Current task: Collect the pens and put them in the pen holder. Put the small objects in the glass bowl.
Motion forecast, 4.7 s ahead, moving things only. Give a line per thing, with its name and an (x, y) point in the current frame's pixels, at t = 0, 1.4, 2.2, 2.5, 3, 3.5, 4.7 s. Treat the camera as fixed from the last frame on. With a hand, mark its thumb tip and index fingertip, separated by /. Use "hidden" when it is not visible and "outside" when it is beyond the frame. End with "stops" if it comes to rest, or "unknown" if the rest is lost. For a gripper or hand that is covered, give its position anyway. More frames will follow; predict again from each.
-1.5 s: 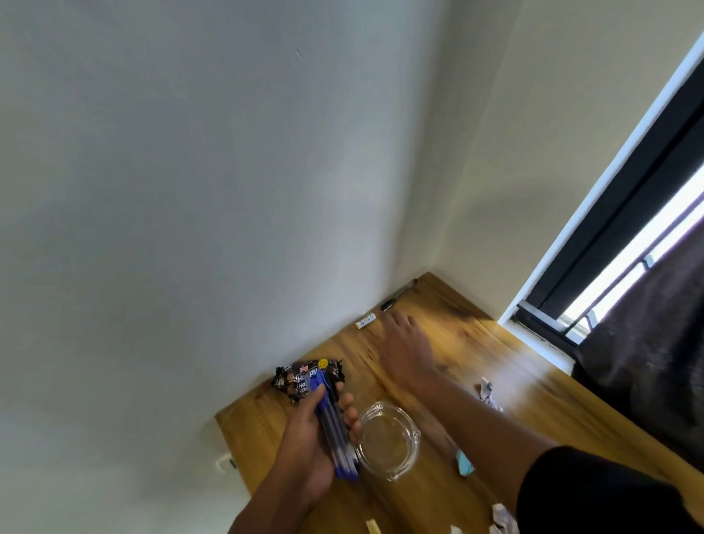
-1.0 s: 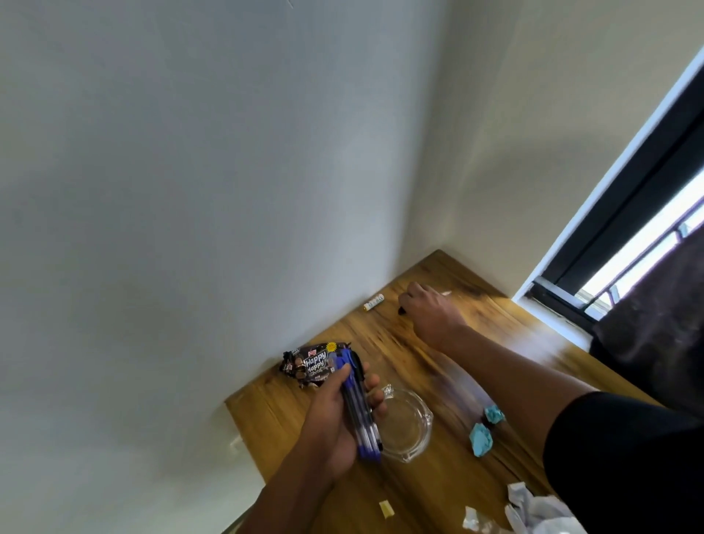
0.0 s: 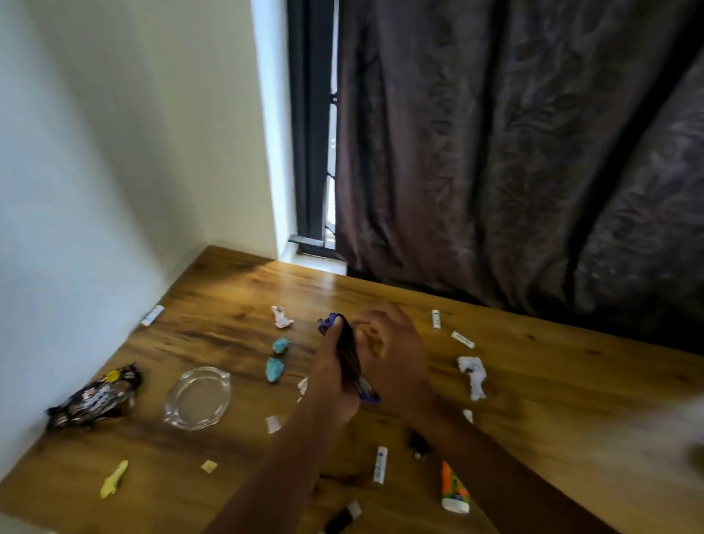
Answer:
bunch of blue and black pens: (350, 359) (677, 408) (694, 415) outside outside outside outside
left hand: (345, 321)/(365, 326) outside/(674, 416) outside/(671, 392) outside outside outside outside/(667, 423)
right hand: (360, 328)/(355, 319) outside/(652, 307) (691, 423)/(665, 400) outside outside outside outside

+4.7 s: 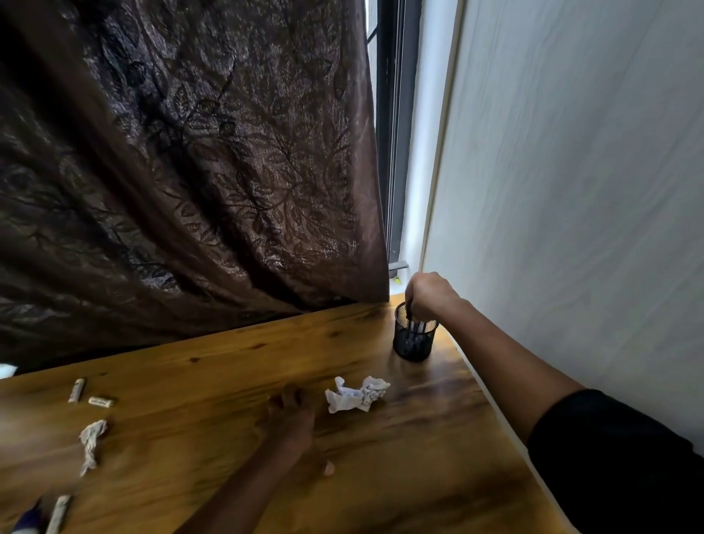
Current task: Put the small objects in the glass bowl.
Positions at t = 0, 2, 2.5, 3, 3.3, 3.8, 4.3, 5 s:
bunch of blue and black pens: (417, 322) (387, 325) stops
white battery: (58, 514) (58, 514) (58, 514) (58, 514) (58, 514) (58, 514) (58, 514) outside

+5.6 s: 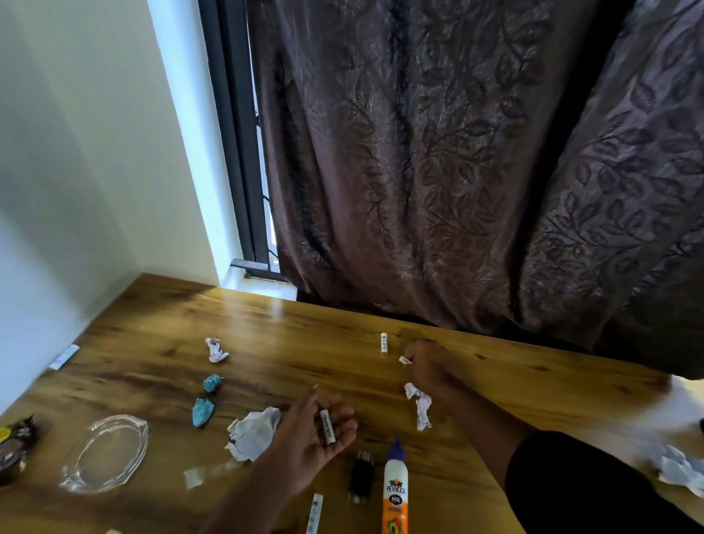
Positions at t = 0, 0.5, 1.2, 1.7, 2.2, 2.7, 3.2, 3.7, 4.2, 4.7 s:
white battery: (327, 426) (322, 419) (315, 409) hidden hidden hidden hidden hidden hidden hidden
white battery: (406, 360) (332, 392) (322, 405) hidden hidden hidden hidden hidden hidden hidden
white battery: (384, 342) (384, 342) (380, 347) (312, 396) hidden hidden hidden hidden hidden hidden
white battery: (315, 513) (315, 513) (315, 513) (315, 513) (313, 515) (287, 455) (223, 496) hidden hidden hidden
left hand: (322, 391)/(342, 406) (328, 373)/(353, 383) (301, 372)/(328, 382) (300, 380)/(332, 391) (246, 425)/(276, 432) (224, 455)/(263, 453) (197, 485)/(237, 466) outside/(177, 507) outside outside/(133, 505)
right hand: (408, 355)/(406, 353) (328, 394)/(328, 381) (380, 358)/(376, 355) (312, 400)/(313, 391) (294, 496)/(301, 472) (272, 467)/(277, 435) (211, 502)/(220, 479) outside (243, 490)/(232, 482) (204, 477)/(195, 472)

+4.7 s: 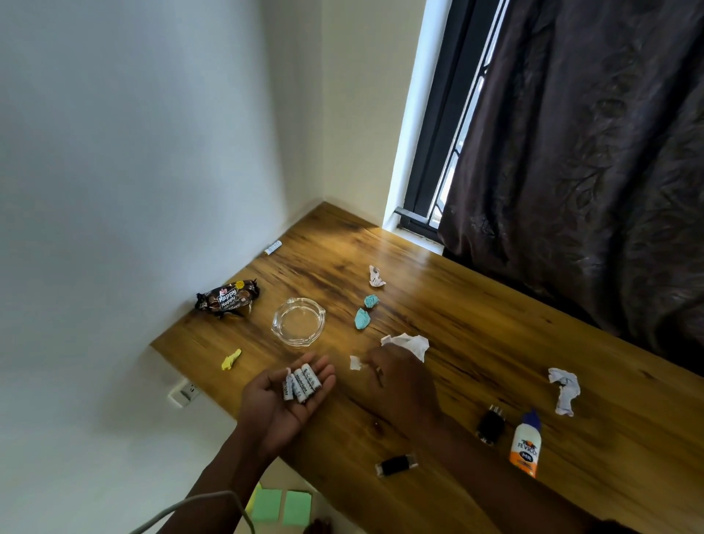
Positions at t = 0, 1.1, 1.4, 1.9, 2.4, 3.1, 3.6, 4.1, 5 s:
white battery: (272, 247) (272, 247) (272, 249) (270, 292) hidden hidden hidden hidden hidden
left hand: (291, 372)/(318, 361) (244, 291)/(262, 288) (237, 294)/(256, 289) (242, 282)/(276, 280) (261, 285)/(302, 292) (294, 315)/(301, 309) (297, 293)/(311, 302) (295, 284)/(304, 303) (303, 335)/(300, 310)
right hand: (370, 363)/(363, 357) (268, 257)/(267, 247) (268, 256)/(267, 249) (256, 300)/(239, 265) (275, 328)/(260, 297) (298, 306)/(299, 300) (298, 308)/(295, 302) (297, 315)/(300, 301) (303, 318)/(307, 316)

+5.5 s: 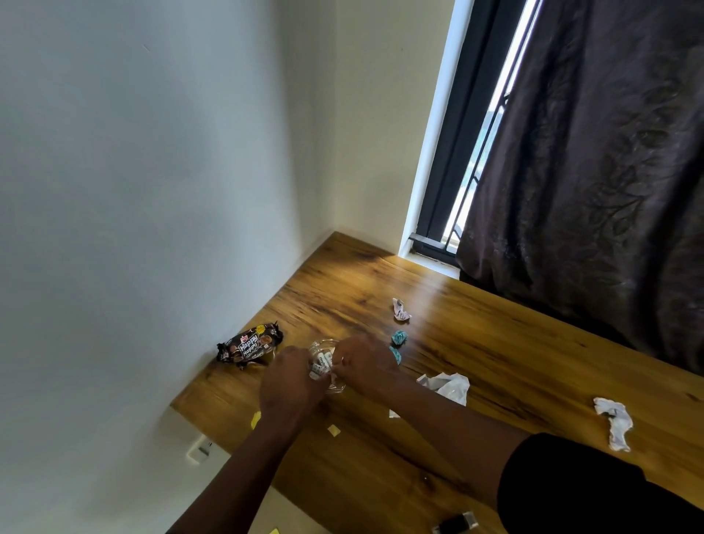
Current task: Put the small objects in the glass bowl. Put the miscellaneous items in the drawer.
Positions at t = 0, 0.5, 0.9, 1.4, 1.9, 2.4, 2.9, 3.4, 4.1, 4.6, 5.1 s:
left hand: (334, 370)/(317, 364) (331, 363)/(317, 355) (331, 364)/(319, 357) (332, 367)/(319, 353) (331, 368)/(317, 351) (320, 359)/(309, 336) (329, 423)/(322, 380) outside (296, 517)/outside (268, 499)/(312, 517) outside
right hand: (332, 365)/(334, 364) (337, 362)/(337, 360) (339, 358)/(338, 356) (338, 362)/(340, 347) (337, 361)/(340, 356) (350, 367)/(343, 355) (359, 405)/(355, 383) outside outside outside outside

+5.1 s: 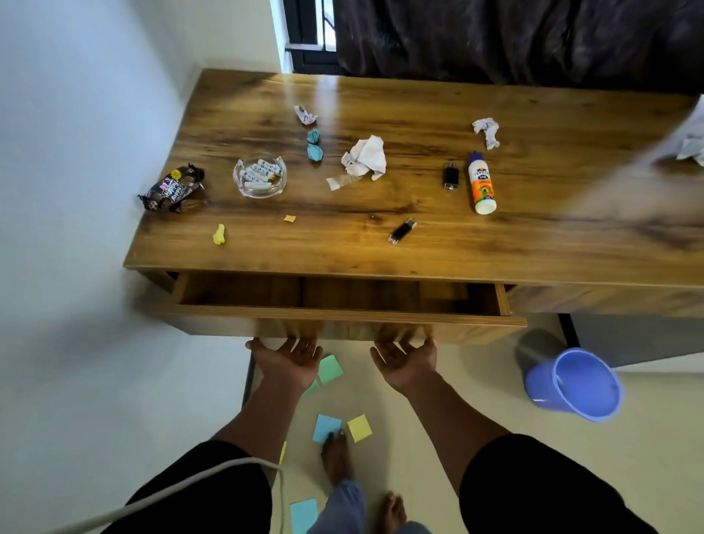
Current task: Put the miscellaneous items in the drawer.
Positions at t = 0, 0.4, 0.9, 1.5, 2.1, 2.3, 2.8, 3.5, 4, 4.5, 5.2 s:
wooden desk drawer: (339, 308) (339, 346) (338, 378) (334, 385) (336, 407) (335, 420) (336, 423) (332, 436) (329, 459) (331, 455) (313, 387)
left hand: (256, 334)/(302, 330) (254, 388)/(298, 378) (258, 438)/(309, 423) (253, 458)/(307, 441) (239, 507)/(305, 499) (241, 529)/(302, 524) outside outside/(330, 532) outside outside (258, 265)/(261, 264)
right hand: (426, 332)/(394, 331) (433, 384)/(397, 383) (435, 434)/(399, 430) (435, 457)/(398, 451) (441, 507)/(402, 498) (441, 525)/(407, 521) outside outside/(380, 522) outside outside (350, 269)/(352, 267)

